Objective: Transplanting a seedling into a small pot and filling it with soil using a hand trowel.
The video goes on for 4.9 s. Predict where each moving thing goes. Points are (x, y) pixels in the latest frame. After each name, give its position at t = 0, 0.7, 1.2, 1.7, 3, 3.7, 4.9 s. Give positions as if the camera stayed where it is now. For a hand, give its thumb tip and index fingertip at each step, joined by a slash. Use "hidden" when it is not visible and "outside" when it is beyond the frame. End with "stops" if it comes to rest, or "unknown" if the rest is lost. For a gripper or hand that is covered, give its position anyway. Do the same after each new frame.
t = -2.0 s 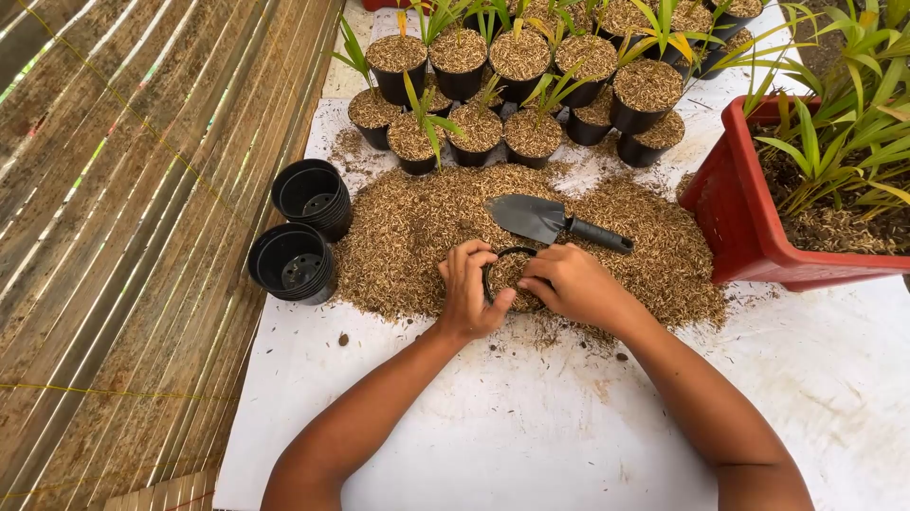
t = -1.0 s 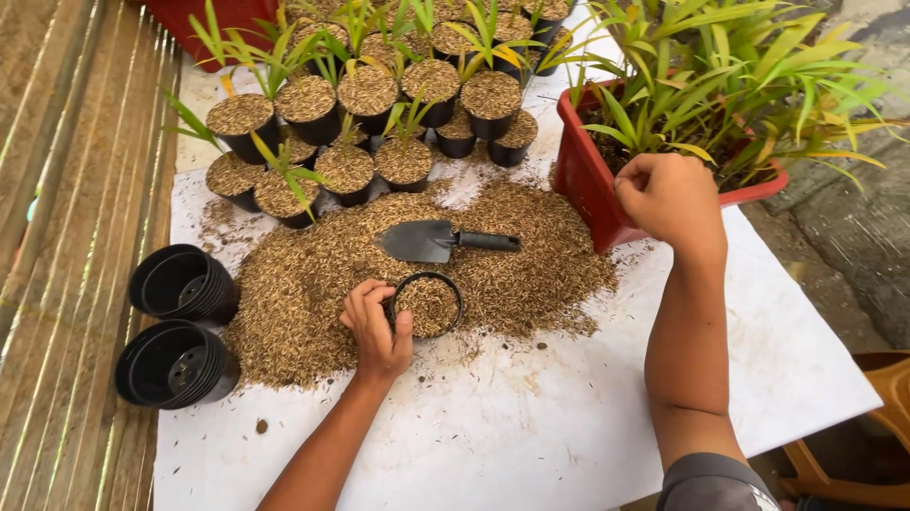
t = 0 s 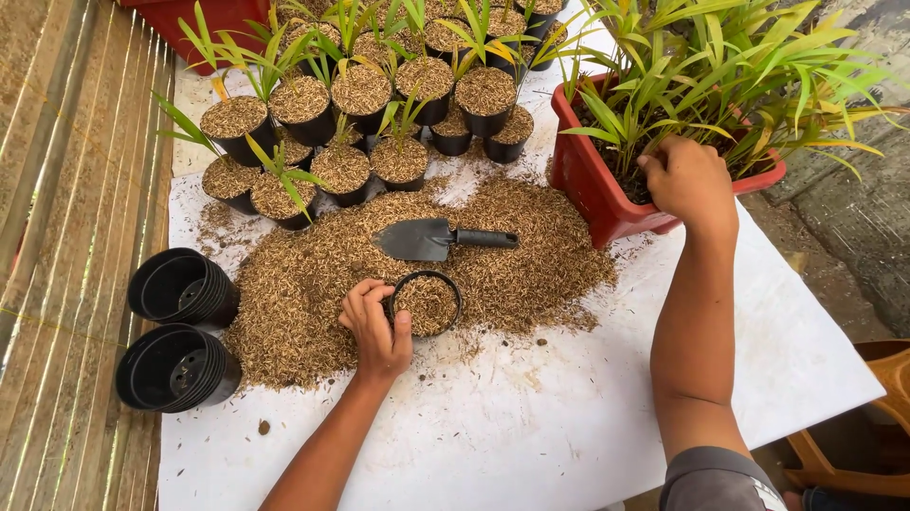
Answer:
small green seedling: hidden hidden hidden (654, 121) (581, 175) (484, 219) (412, 289)
left hand: (401, 309)/(392, 292) (404, 309)/(393, 292) (403, 310)/(392, 292) (403, 311)/(393, 293) (405, 309)/(397, 293) (420, 319)/(408, 294) (422, 303)/(411, 300)
right hand: (644, 165)/(653, 174) (632, 177)/(625, 168) (627, 166)/(630, 165) (641, 145)/(646, 152) (577, 209)/(589, 210) (482, 254)/(496, 259) (422, 300)/(434, 298)

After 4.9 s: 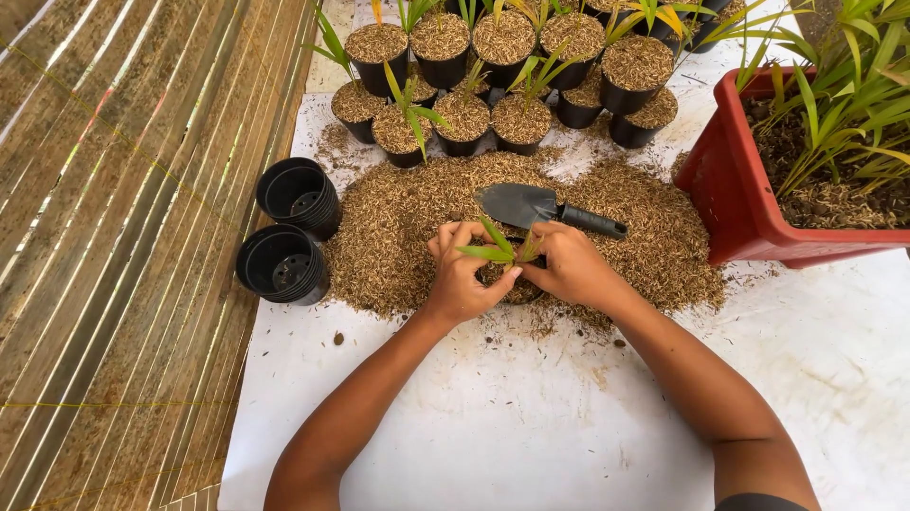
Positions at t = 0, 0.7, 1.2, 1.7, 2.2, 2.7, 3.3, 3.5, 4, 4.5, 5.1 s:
left hand: (516, 269)/(504, 263) (518, 263)/(505, 267) (517, 265)/(504, 266) (516, 265)/(505, 263) (516, 265)/(504, 264) (516, 264)/(503, 264) (504, 270)/(507, 261) (481, 267)/(489, 259) (497, 270)/(501, 266) (490, 280)/(500, 271) (491, 288)/(506, 275)
right hand: (516, 266)/(528, 267) (539, 281)/(530, 281) (542, 293)/(527, 297) (538, 293)/(527, 300) (555, 279)/(543, 277) (555, 275)/(540, 275) (521, 274)/(524, 271) (524, 272)/(524, 276) (525, 278)/(519, 276) (543, 269)/(523, 269) (548, 275)/(534, 275)

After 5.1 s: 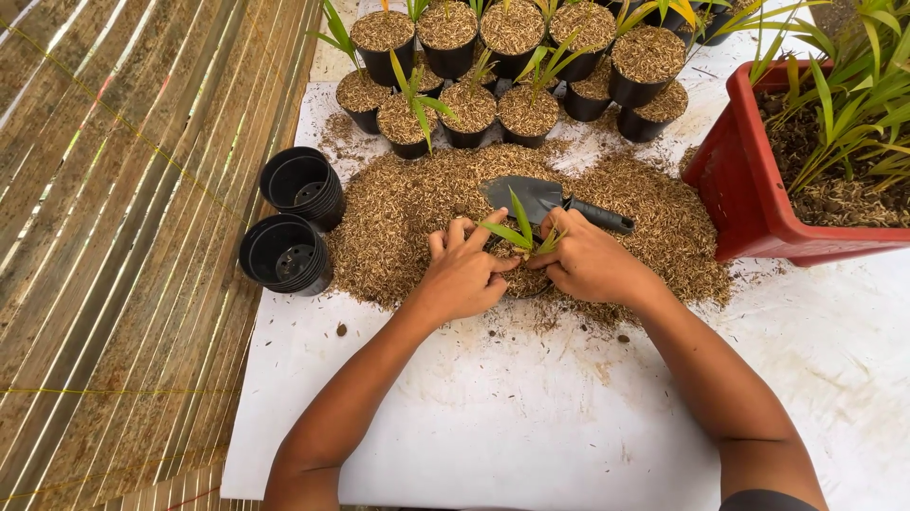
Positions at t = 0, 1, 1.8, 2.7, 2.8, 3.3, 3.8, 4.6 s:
black hand trowel: (552, 203) (549, 203) (575, 213) (583, 217) (578, 220) (589, 220) (614, 179) (592, 212)
left hand: (495, 282)/(510, 269) (549, 318)/(491, 246) (543, 298)/(490, 251) (535, 300)/(496, 256) (535, 298)/(496, 256) (541, 298)/(497, 257) (543, 298)/(512, 247) (541, 299)/(509, 258)
right hand: (552, 269)/(538, 270) (575, 227)/(573, 190) (596, 227)/(588, 220) (602, 224)/(603, 215) (594, 232)/(595, 221) (612, 233)/(610, 222) (636, 217)/(635, 211) (535, 240)/(533, 218)

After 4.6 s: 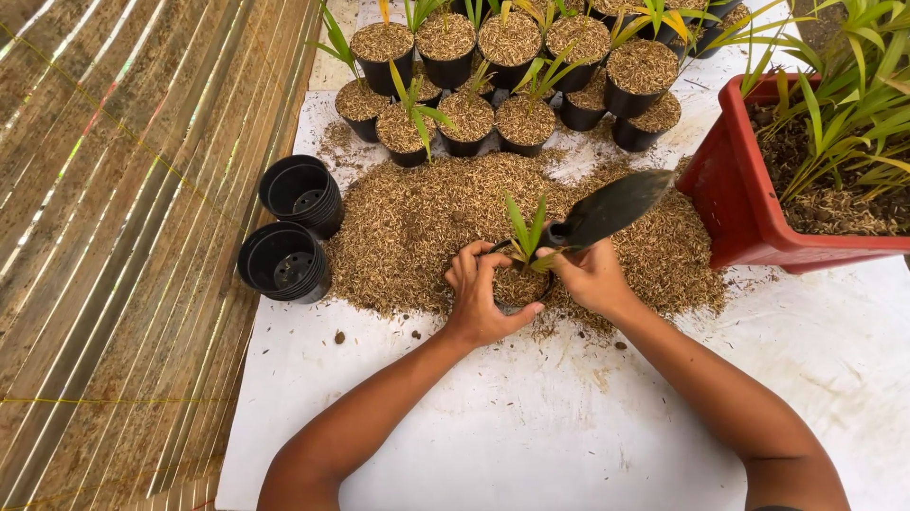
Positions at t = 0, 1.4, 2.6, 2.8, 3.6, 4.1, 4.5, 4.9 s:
black hand trowel: (590, 221) (603, 224) (610, 243) (608, 234) (614, 181) (611, 213) (586, 201) (574, 212)
small green seedling: (528, 243) (516, 247) (509, 247) (509, 246) (525, 243) stops
left hand: (539, 306)/(508, 266) (529, 272)/(520, 272) (509, 274)/(501, 274) (509, 275)/(502, 275) (502, 270)/(503, 252) (536, 305)/(486, 257) stops
right hand: (534, 248)/(532, 226) (545, 246)/(547, 222) (554, 259)/(558, 236) (553, 252)/(557, 228) (574, 226)/(579, 206) (636, 233)/(638, 214) (608, 212)/(608, 197) (595, 222)/(598, 213)

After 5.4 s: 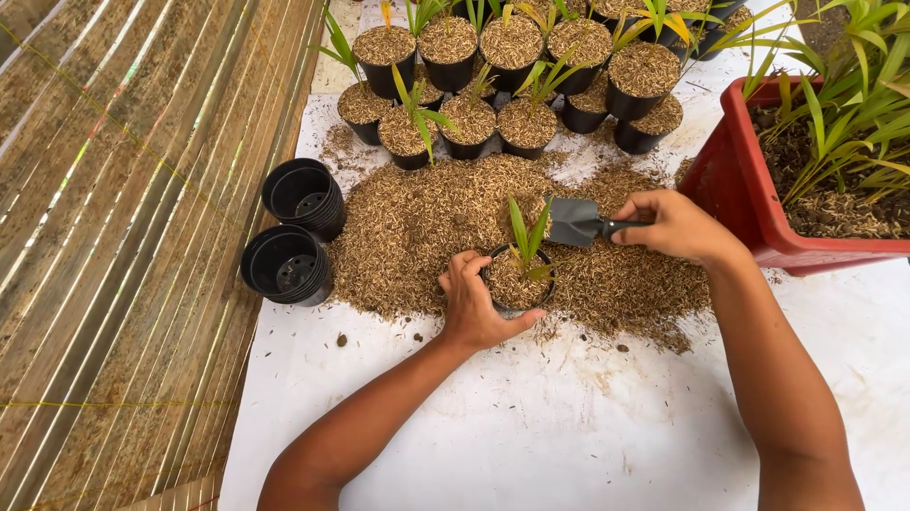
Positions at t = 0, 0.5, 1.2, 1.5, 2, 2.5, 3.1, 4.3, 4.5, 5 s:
black hand trowel: (590, 224) (597, 255) (593, 229) (615, 180) (618, 214) (579, 189) (592, 204) (619, 229) (612, 224) (625, 216)
left hand: (539, 313)/(490, 261) (535, 309)/(488, 261) (509, 306)/(494, 261) (540, 312)/(492, 255) (542, 312)/(497, 249) (541, 312)/(497, 249) (541, 311)/(499, 247) (539, 310)/(498, 248) (531, 310)/(493, 248) (513, 309)/(500, 256)
right hand: (614, 239)/(615, 229) (630, 278)/(624, 256) (632, 253)/(624, 226) (606, 217)/(597, 212) (559, 246)/(562, 215) (532, 229)/(530, 214) (545, 244)/(542, 221) (562, 255)/(566, 233) (553, 248)/(557, 225) (562, 245)/(567, 222)

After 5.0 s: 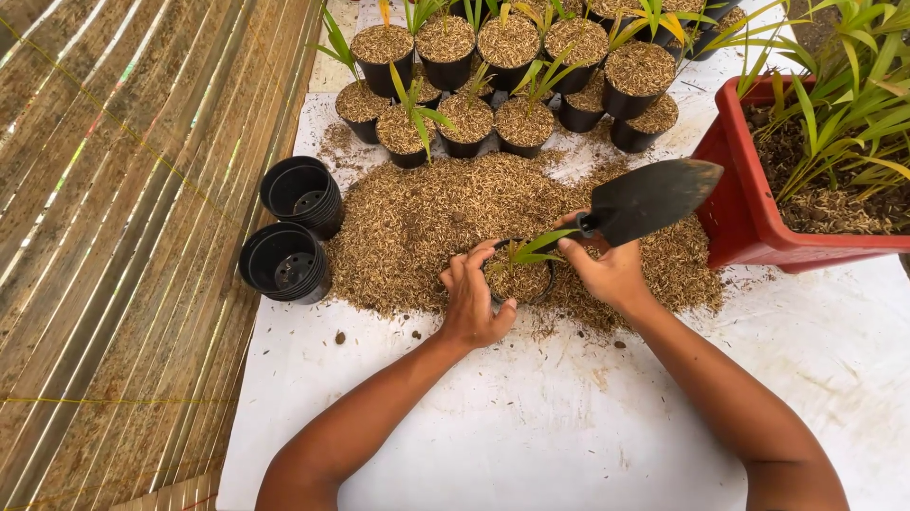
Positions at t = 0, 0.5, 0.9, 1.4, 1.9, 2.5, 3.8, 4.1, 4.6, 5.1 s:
black hand trowel: (620, 213) (577, 194) (618, 187) (577, 207) (602, 227) (591, 248) (626, 173) (631, 170) (587, 196) (600, 197)
small green seedling: (526, 253) (525, 252) (522, 253) (522, 253) (522, 254) (520, 249) (522, 245) (516, 256) (512, 253) (507, 252)
left hand: (510, 306)/(497, 253) (532, 304)/(491, 258) (516, 305)/(494, 254) (538, 311)/(489, 258) (525, 301)/(490, 256) (521, 304)/(490, 259) (535, 306)/(508, 243) stops
right hand: (558, 241)/(563, 218) (607, 223)/(605, 207) (637, 206)/(642, 189) (609, 221)/(603, 209) (639, 251)/(631, 233) (631, 275)/(621, 250) (615, 219)/(609, 213) (579, 216)/(582, 190) (546, 247)/(543, 220) (544, 234)/(547, 206)

